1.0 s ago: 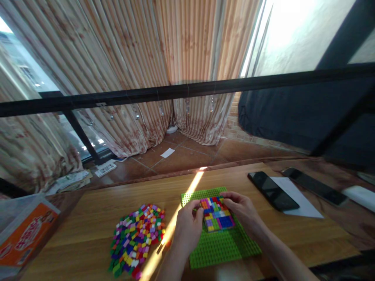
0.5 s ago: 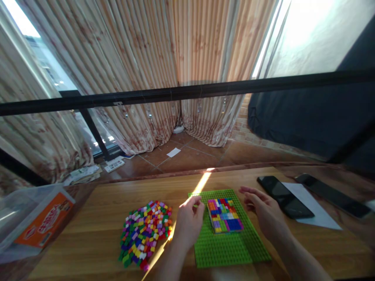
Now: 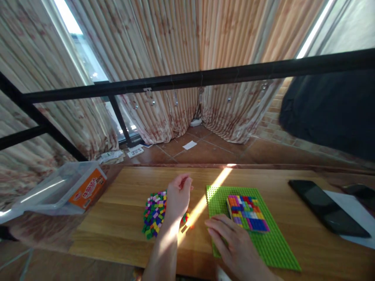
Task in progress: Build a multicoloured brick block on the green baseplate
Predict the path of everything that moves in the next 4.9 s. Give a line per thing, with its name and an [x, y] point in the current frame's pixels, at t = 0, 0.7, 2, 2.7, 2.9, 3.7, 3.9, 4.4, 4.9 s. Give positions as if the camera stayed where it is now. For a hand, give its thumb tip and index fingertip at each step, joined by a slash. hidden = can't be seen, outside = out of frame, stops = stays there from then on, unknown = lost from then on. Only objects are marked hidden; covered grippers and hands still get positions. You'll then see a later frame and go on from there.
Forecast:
small red brick: hidden [194, 227] [253, 204] [254, 202] [254, 201] [253, 201] [253, 201] hidden hidden
left hand: [191, 179]/[192, 176] [191, 181]/[192, 177] [220, 198]/[223, 196] [228, 204]/[231, 196] [228, 204]/[231, 196] [225, 201]/[228, 195] [207, 189]/[209, 185] [186, 180]/[188, 176] [183, 180]/[185, 176]
right hand: [215, 230]/[205, 226] [198, 228]/[193, 231] [257, 206]/[253, 206] [257, 203]/[256, 204] [256, 203]/[255, 204] [261, 197]/[261, 199] [259, 197]/[258, 198] [211, 228]/[205, 228] [193, 224]/[191, 223]

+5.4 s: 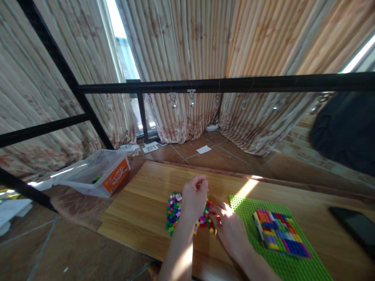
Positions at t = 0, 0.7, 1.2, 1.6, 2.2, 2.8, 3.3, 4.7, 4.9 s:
small red brick: [210, 212] [314, 227] [294, 220] [294, 221] [296, 220] [292, 221] stops
small yellow brick: [214, 232] [214, 232] [214, 232] [214, 232] [214, 232] [214, 232] [214, 232] [306, 230] [299, 227]
left hand: [207, 181]/[208, 177] [224, 191]/[225, 188] [255, 212]/[257, 208] [255, 214]/[257, 209] [260, 218]/[264, 212] [255, 212]/[257, 206] [212, 180]/[211, 177] [246, 206]/[248, 203] [253, 210]/[256, 208]
right hand: [214, 212]/[210, 218] [313, 231]/[307, 227] [298, 226]/[289, 220] [299, 225]/[291, 220] [296, 223]/[291, 217] [316, 218]/[311, 214] [229, 243]/[221, 237] [304, 234]/[301, 230] [303, 231]/[296, 230]

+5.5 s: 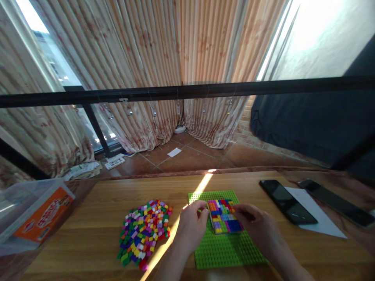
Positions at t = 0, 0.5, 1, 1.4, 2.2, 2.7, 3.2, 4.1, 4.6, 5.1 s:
small yellow brick: hidden hidden hidden hidden hidden hidden [173, 236] [243, 206] [236, 209] [234, 209]
left hand: [206, 210]/[211, 207] [207, 211]/[211, 207] [213, 211]/[212, 200] [213, 212]/[212, 200] [210, 209]/[209, 198] [169, 190]/[168, 184] [160, 190]/[160, 183] [189, 200]/[189, 194] [215, 211]/[210, 197] [222, 219]/[212, 195]
right hand: [236, 212]/[232, 211] [235, 211]/[233, 207] [233, 209]/[235, 206] [232, 210]/[235, 204] [243, 202]/[242, 201] [200, 235]/[197, 233] [177, 233]/[168, 228] [244, 211]/[242, 209] [240, 210]/[236, 211] [239, 211]/[235, 210]

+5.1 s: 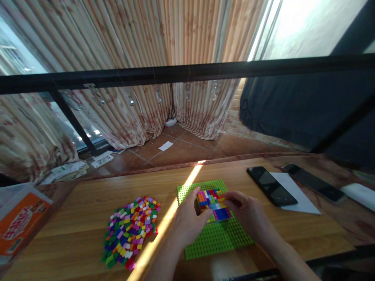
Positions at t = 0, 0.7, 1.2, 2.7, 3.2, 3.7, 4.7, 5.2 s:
pile of loose multicoloured bricks: [131, 230] [131, 230] [131, 230] [131, 230] [131, 230] [131, 230] [139, 233] [139, 233]
left hand: [210, 210]/[200, 188] [210, 211]/[201, 187] [210, 211]/[201, 188] [214, 204]/[215, 200] [212, 208]/[209, 198] [106, 233]/[104, 221] [134, 218]/[135, 205] [111, 215]/[116, 203]
right hand: [226, 200]/[222, 200] [225, 199]/[223, 194] [225, 198]/[222, 192] [225, 192]/[219, 193] [226, 196]/[221, 195] unknown

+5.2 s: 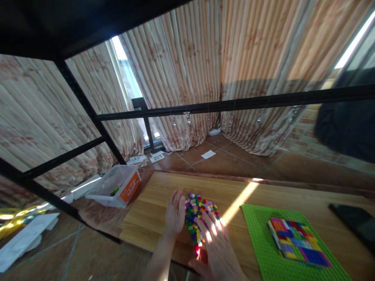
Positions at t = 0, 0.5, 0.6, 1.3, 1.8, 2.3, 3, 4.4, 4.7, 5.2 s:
small purple brick: hidden hidden hidden hidden [206, 244] [207, 246] [237, 226] [320, 238] [311, 235] [312, 238]
small turquoise brick: hidden hidden hidden hidden hidden hidden [227, 217] [276, 221] stops
left hand: [182, 199]/[183, 192] [200, 202]/[205, 198] [203, 204]/[207, 199] [176, 211]/[179, 207] [180, 211]/[182, 209] [184, 209]/[186, 206] [226, 222]/[226, 216] [281, 223]/[280, 227] [280, 224]/[281, 228] [279, 226]/[281, 230]
right hand: [193, 256]/[199, 219] [207, 236]/[211, 209] [207, 238]/[212, 210] [200, 253]/[196, 241] [206, 242]/[202, 233] [212, 249]/[206, 242] [241, 231]/[233, 224] [321, 241]/[316, 243] [315, 240]/[312, 242] [313, 239]/[314, 245]

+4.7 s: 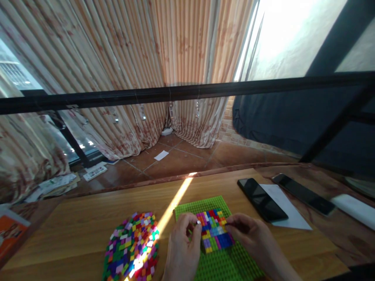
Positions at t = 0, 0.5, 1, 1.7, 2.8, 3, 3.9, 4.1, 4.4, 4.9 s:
small purple brick: [224, 222] [225, 225] [224, 225] [215, 222] [221, 227] stops
left hand: [199, 225]/[201, 229] [199, 227]/[201, 231] [200, 226]/[201, 231] [205, 227]/[207, 229] [218, 257]/[222, 231] [222, 257]/[221, 229] [226, 257]/[222, 226] [229, 257]/[223, 226] [232, 260]/[223, 227] [231, 261]/[225, 229]
right hand: [226, 227]/[226, 228] [225, 226]/[227, 230] [226, 226]/[225, 230] [221, 231]/[216, 224] [222, 226]/[221, 228] stops

